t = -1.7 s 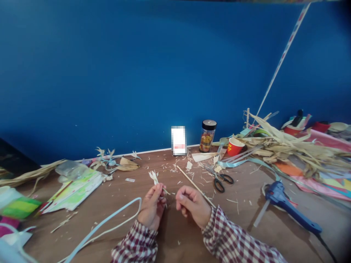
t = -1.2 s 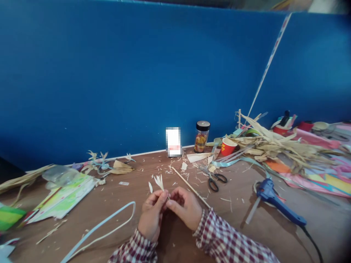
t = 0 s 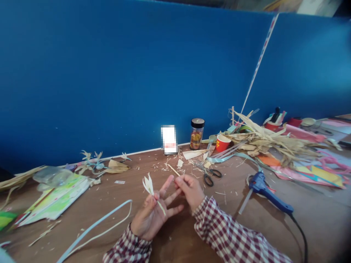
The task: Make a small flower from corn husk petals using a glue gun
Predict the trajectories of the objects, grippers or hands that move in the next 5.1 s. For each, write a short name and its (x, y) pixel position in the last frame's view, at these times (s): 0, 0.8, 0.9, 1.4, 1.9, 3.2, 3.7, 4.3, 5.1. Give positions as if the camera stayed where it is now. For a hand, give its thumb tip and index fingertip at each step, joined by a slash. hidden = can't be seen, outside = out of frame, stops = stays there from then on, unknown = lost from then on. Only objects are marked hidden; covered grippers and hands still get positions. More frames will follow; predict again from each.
corn husk flower: (149, 187) (149, 180) (149, 180) (149, 179) (152, 180) (171, 185) (172, 185) (168, 188) (165, 191)
thin wooden stick: (185, 182) (185, 182) (187, 183) (177, 184) (173, 191) (177, 181) stops
left hand: (159, 197)/(158, 202) (156, 187)/(156, 186) (157, 188)/(156, 186) (156, 187)/(157, 185) (157, 189)/(158, 184) (172, 195)/(174, 196) (173, 196)/(174, 199) (166, 192)/(167, 187) (163, 191)/(164, 189)
right hand: (177, 178)/(176, 184) (196, 186)/(194, 182) (194, 193)/(195, 188) (188, 194)/(188, 196) (187, 198)/(188, 198) (173, 189)/(172, 191) (172, 192)/(172, 193) (170, 196)/(169, 197) (170, 196)/(171, 194)

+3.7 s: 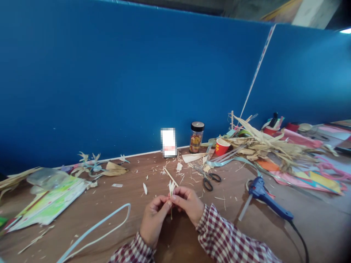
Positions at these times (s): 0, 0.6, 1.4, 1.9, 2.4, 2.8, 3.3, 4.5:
corn husk flower: (172, 189) (167, 193) (165, 196) (167, 196) (168, 198) (170, 197) (166, 195) (169, 194)
left hand: (172, 201)/(173, 204) (166, 197)/(166, 192) (162, 196)/(163, 194) (165, 202)/(164, 194) (165, 201)/(164, 193) (166, 198)/(165, 192) (166, 199)/(165, 192) (168, 196)/(167, 190)
right hand: (171, 197)/(171, 198) (170, 201)/(168, 202) (170, 201)/(170, 199) (168, 204)/(171, 196) (172, 198)/(170, 199) (172, 196)/(171, 202) stops

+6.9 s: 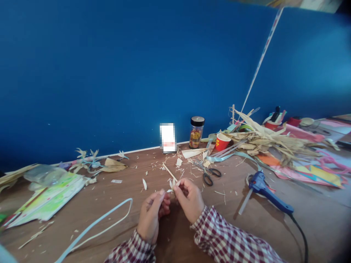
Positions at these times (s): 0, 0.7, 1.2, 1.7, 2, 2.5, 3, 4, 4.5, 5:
corn husk flower: (172, 187) (170, 189) (175, 187) (172, 189) (171, 187) (170, 186) (171, 187) (132, 178) (155, 184) (165, 188)
loose corn husk petal: (144, 184) (144, 184) (144, 184) (144, 184) (144, 184) (144, 184) (144, 184) (162, 190) (171, 193) (171, 194)
left hand: (163, 191)/(169, 197) (161, 190)/(165, 195) (175, 199)/(172, 191) (175, 198)/(175, 199) (174, 197)/(174, 200) (174, 196)/(175, 201) (173, 197)/(175, 197) (138, 184)/(138, 182) (162, 191)/(162, 187) (168, 197)/(169, 196)
right hand: (175, 186)/(176, 191) (173, 190)/(174, 194) (175, 184)/(177, 191) (173, 187)/(175, 193) (173, 186)/(175, 192) (174, 186)/(175, 192) (172, 186)/(174, 193) (150, 187)/(150, 186) (172, 190)/(172, 189) (175, 191)/(171, 186)

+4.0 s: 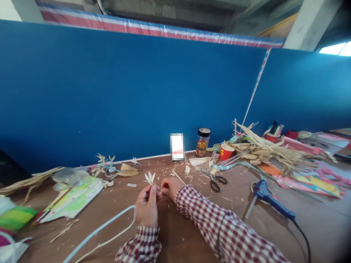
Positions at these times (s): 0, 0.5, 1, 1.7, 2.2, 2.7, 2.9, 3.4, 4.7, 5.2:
corn husk flower: (150, 180) (170, 187) (178, 190) (181, 191) (182, 192) (175, 188) stops
loose corn husk petal: (176, 192) (184, 195) stops
blue hot glue gun: (267, 196) (267, 196) (267, 196) (267, 196) (267, 196) (267, 196) (267, 196) (270, 193) hidden (301, 174)
light blue ribbon roll: (254, 188) (254, 188) (254, 188) (254, 188) (254, 188) (254, 188) (254, 188) (254, 188) hidden (260, 192)
left hand: (156, 186)/(155, 185) (176, 193)/(175, 190) (182, 198)/(182, 198) (183, 200)/(183, 199) (185, 201)/(186, 202) (180, 196)/(179, 197) (180, 198)/(179, 197) stops
right hand: (163, 190)/(163, 189) (185, 193)/(185, 192) (188, 193)/(184, 188) (186, 195)/(184, 195) (185, 196)/(183, 197) (209, 206)/(203, 206) (253, 202)/(247, 198) (276, 201)/(275, 195) unknown

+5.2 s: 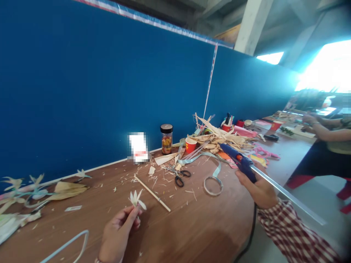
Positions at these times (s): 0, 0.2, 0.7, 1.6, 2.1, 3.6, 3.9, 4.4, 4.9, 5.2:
corn husk flower: (135, 199) (134, 199) (134, 199) (133, 200) (125, 199) (124, 193) (123, 192) (125, 192) stops
blue hot glue gun: (239, 159) (235, 162) (227, 179) (227, 166) (157, 180) (151, 196) stops
left hand: (139, 211)/(140, 208) (138, 210)/(139, 210) (140, 210)/(140, 208) (138, 210)/(140, 209) (131, 206)/(133, 209) (128, 204)/(128, 201) (126, 204)/(130, 202) stops
right hand: (237, 171)/(241, 160) (232, 172)/(233, 172) (223, 193)/(225, 192) (222, 177)/(225, 179) (159, 194)/(157, 191) (157, 209)/(152, 205) (160, 203)/(152, 207) (160, 203)/(153, 209) (160, 203)/(154, 209) (159, 203)/(156, 216)

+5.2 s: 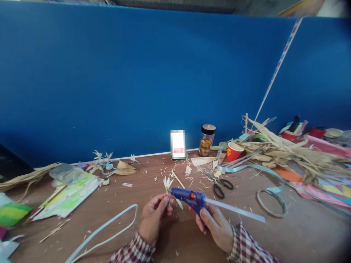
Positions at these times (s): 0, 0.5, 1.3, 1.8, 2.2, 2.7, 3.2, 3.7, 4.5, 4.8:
right hand: (200, 208)/(194, 219) (200, 209)/(198, 225) (200, 208)/(195, 216) (199, 208)/(200, 224) (199, 208)/(197, 219) (200, 207)/(196, 216) (199, 209)/(197, 221) (198, 210)/(196, 220) (199, 209)/(198, 222) (198, 210)/(199, 223)

